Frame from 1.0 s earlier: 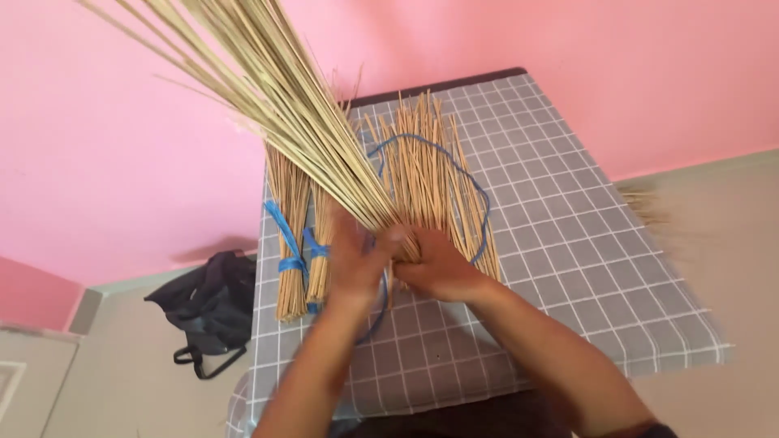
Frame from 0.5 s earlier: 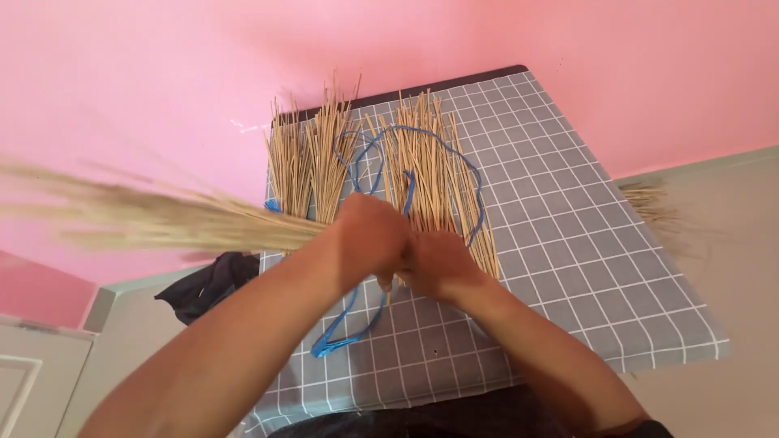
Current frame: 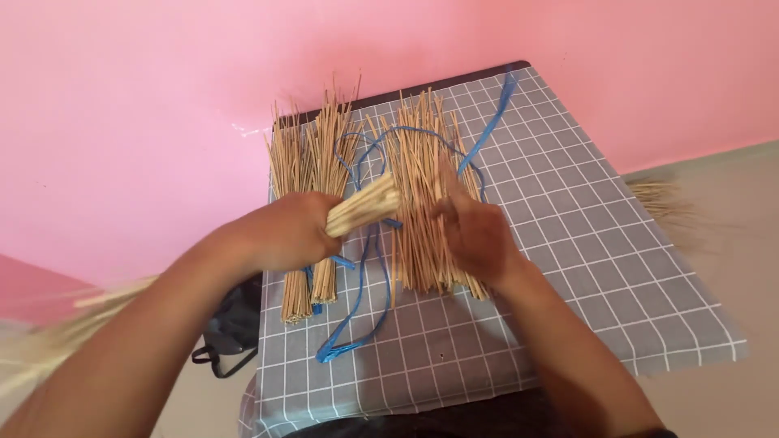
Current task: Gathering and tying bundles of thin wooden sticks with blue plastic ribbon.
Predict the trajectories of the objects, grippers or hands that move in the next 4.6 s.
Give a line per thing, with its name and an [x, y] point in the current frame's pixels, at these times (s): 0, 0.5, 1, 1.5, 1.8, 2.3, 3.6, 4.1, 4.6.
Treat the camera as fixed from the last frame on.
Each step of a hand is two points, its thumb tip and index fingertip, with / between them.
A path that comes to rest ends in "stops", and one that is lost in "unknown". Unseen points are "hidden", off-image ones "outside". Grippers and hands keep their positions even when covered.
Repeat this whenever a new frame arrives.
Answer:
long bundle of thin wooden sticks: [183, 274] [306, 328] [313, 331] [185, 294] [233, 271] [208, 284] [197, 257] [257, 276] [179, 234]
blue plastic ribbon: [469, 164] [456, 165] [462, 188] [394, 255] [422, 285] [393, 231] [396, 253] [408, 236] [386, 233]
left hand: [338, 245]/[344, 231] [399, 258]/[399, 244] [408, 263]/[393, 260] [340, 267]/[336, 264] [395, 298]/[395, 308] [335, 204]/[343, 214] [362, 239]/[367, 246] [360, 220]/[359, 223] [340, 214]/[337, 216]
right hand: [436, 204]/[433, 189] [429, 206]/[416, 220] [405, 240]/[397, 244] [409, 254]/[398, 255] [413, 267]/[416, 272] [398, 262]/[407, 280] [413, 245]/[407, 243] [395, 269]/[400, 284] [429, 230]/[423, 242]

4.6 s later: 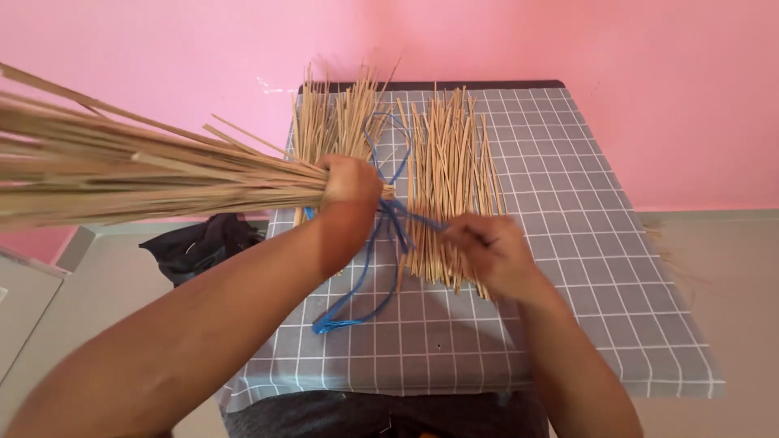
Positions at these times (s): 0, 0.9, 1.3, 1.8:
long bundle of thin wooden sticks: [195, 174] [256, 169] [324, 238] [217, 229]
blue plastic ribbon: [408, 217] [431, 286] [442, 267] [431, 212]
left hand: [361, 190]/[357, 191] [414, 260]/[410, 262] [414, 254]/[419, 246] [391, 175]/[394, 185]
right hand: [458, 222]/[449, 232] [445, 233]/[440, 236] [443, 239]/[439, 254] [422, 237]/[416, 249]

